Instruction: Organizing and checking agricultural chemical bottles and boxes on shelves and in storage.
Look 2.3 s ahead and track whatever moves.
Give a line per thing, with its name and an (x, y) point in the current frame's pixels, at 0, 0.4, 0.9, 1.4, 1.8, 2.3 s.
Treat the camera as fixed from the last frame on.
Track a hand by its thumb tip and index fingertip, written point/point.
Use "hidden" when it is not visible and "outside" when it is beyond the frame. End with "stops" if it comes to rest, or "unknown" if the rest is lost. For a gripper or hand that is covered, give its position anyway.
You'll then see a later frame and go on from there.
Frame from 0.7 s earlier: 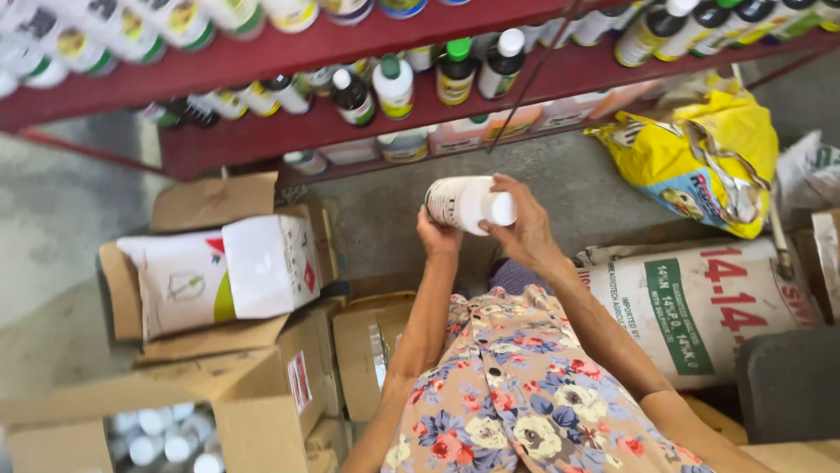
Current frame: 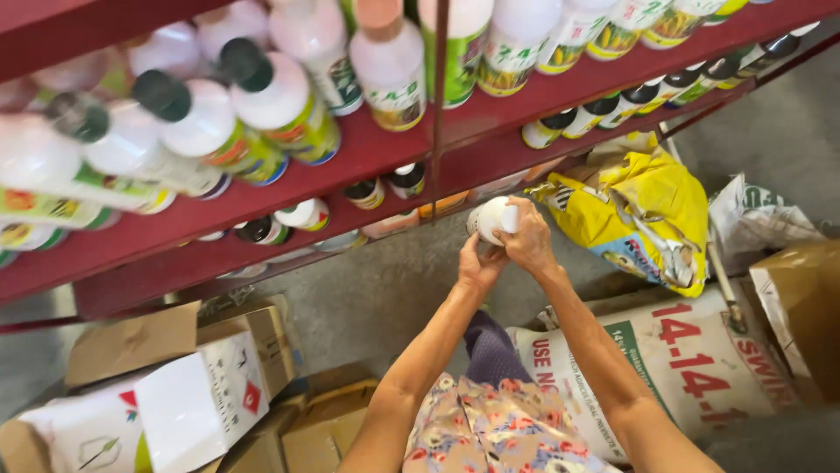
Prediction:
white plastic bottle with white cap: (491, 219) (515, 134) (445, 132) stops
left hand: (476, 232)/(494, 229) (502, 145)/(509, 139) (493, 165)/(492, 161) (404, 311)/(397, 300) (280, 464)/(258, 453) outside
right hand: (493, 228)/(510, 199) (511, 128)/(527, 104) (509, 176)/(533, 151) (416, 301)/(410, 272) (291, 450)/(261, 430) outside

